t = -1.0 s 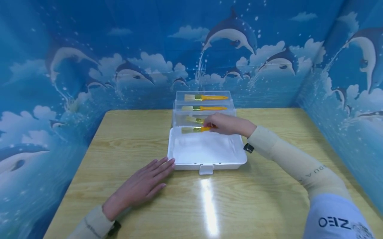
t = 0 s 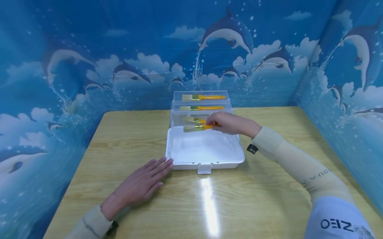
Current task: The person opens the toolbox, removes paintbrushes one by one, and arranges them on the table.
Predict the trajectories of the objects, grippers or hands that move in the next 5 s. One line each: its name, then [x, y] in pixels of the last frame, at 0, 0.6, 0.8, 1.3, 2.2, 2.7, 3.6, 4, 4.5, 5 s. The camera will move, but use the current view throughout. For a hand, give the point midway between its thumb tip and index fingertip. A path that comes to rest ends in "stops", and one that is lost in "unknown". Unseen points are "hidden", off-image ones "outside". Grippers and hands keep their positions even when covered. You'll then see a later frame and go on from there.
orange-handled paintbrush: [205, 127] [207, 126] [209, 125] [214, 123] [226, 119] [233, 120] [243, 120] [246, 122] [249, 124] [250, 128]
right hand: [208, 129] [211, 128] [212, 127] [218, 126] [229, 123] [236, 123] [244, 123] [247, 126] [250, 127] [250, 130]

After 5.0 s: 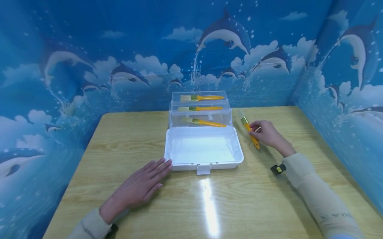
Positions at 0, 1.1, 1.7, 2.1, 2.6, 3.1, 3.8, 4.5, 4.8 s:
orange-handled paintbrush: [248, 128] [247, 136] stops
right hand: [249, 130] [247, 136] [247, 137] [248, 138] [249, 133] [247, 131] [244, 127] [235, 119] [228, 122]

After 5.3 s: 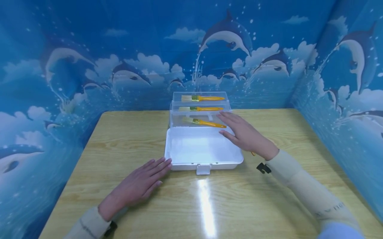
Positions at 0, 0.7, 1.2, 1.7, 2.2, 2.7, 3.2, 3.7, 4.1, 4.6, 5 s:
right hand: [217, 125] [209, 127] [208, 128] [207, 128] [207, 127] [208, 128] [209, 127] [209, 127] [210, 127] [212, 125] [216, 123]

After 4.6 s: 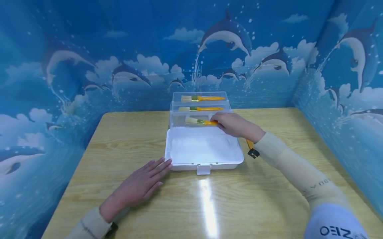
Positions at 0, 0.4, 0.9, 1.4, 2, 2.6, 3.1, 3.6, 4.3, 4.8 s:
orange-handled paintbrush: [208, 123] [210, 121] [217, 118] [221, 119] [231, 119] [237, 120] [241, 120] [245, 123] [249, 122] [253, 124]
right hand: [212, 125] [215, 123] [222, 121] [227, 122] [236, 122] [243, 123] [246, 124] [249, 126] [253, 127] [256, 127]

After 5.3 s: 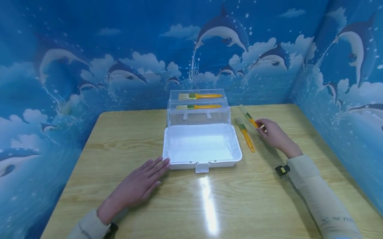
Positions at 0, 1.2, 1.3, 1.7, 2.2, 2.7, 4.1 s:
orange-handled paintbrush: [253, 122] [257, 130] [256, 131] [254, 132] [253, 133] [253, 133] [254, 145]
right hand: [255, 126] [259, 133] [258, 134] [256, 135] [256, 137] [256, 138] [251, 127]

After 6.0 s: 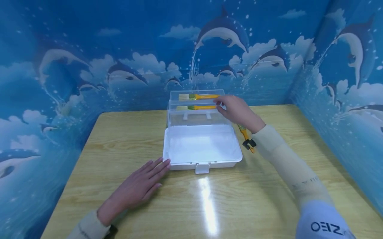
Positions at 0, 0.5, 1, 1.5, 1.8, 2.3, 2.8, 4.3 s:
orange-handled paintbrush: [199, 108] [199, 108] [199, 108] [199, 108] [199, 107] [200, 106] [200, 104] [205, 103]
right hand: [214, 107] [207, 104] [202, 106] [200, 107] [200, 108] [201, 108] [200, 105] [207, 105]

